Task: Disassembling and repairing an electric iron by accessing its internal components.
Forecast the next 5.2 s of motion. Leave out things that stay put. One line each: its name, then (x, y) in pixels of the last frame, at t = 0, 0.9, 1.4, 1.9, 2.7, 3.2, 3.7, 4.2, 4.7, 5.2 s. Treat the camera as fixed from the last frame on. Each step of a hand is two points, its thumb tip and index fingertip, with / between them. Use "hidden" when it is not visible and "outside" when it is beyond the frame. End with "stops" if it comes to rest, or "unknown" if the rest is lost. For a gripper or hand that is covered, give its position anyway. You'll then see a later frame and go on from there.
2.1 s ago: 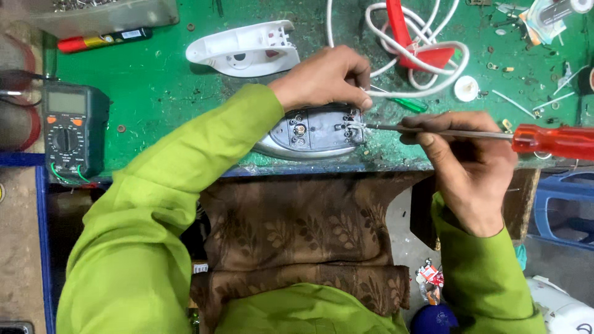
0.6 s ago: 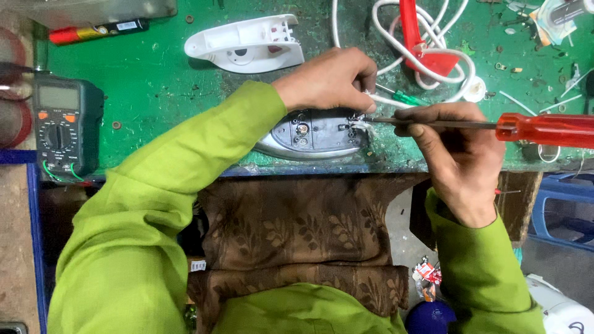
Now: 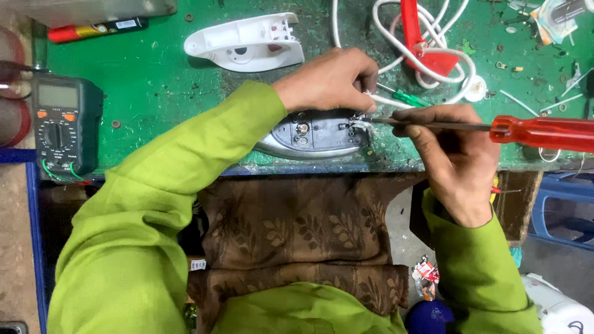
large red-handled screwdriver: (506, 129) (516, 139) (514, 140) (514, 142) (496, 137) (494, 137) (490, 136) (484, 133) (479, 131) (477, 133)
right hand: (410, 126)/(417, 117) (419, 132)/(427, 123) (418, 133)/(425, 123) (418, 134)/(425, 125) (401, 128)/(408, 119) (402, 128)/(406, 118) (397, 127)/(400, 119) (394, 126)/(396, 115) (390, 127)/(389, 114) (388, 131)/(387, 119)

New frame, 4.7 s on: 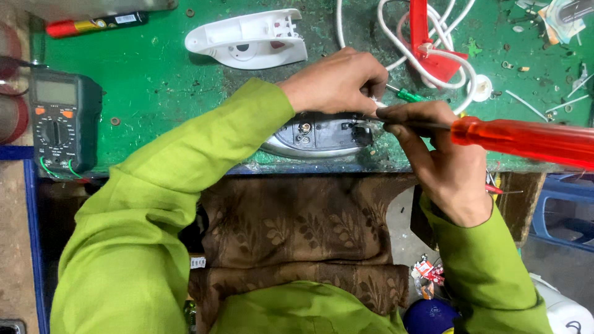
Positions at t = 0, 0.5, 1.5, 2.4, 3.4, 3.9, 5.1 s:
large red-handled screwdriver: (487, 134) (485, 135) (488, 133) (478, 121) (484, 75) (482, 83) (473, 88)
white power cord: (426, 58) (426, 57) (424, 57) (423, 55) (421, 44) stops
left hand: (375, 108)/(371, 102) (379, 109)/(371, 105) (373, 110)/(371, 104) (369, 111)/(369, 108) (371, 122)/(366, 111) stops
right hand: (395, 127)/(395, 115) (394, 132)/(393, 120) (387, 126)/(398, 113) (377, 124)/(390, 114) (367, 116)/(378, 99) (377, 114)/(379, 101) (373, 115)/(373, 103)

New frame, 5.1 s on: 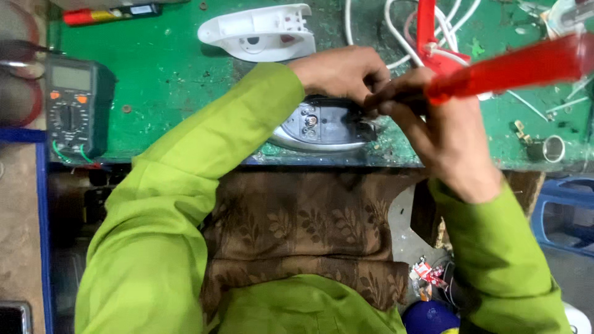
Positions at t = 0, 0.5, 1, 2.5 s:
large red-handled screwdriver: (478, 78) (465, 71) (474, 83) (448, 63)
left hand: (379, 114)/(372, 108) (371, 108)/(369, 102) (380, 116)/(370, 106) (366, 100)/(384, 98)
right hand: (380, 105)/(380, 93) (370, 101)/(386, 93) (375, 105)/(392, 96) (401, 104)/(409, 88)

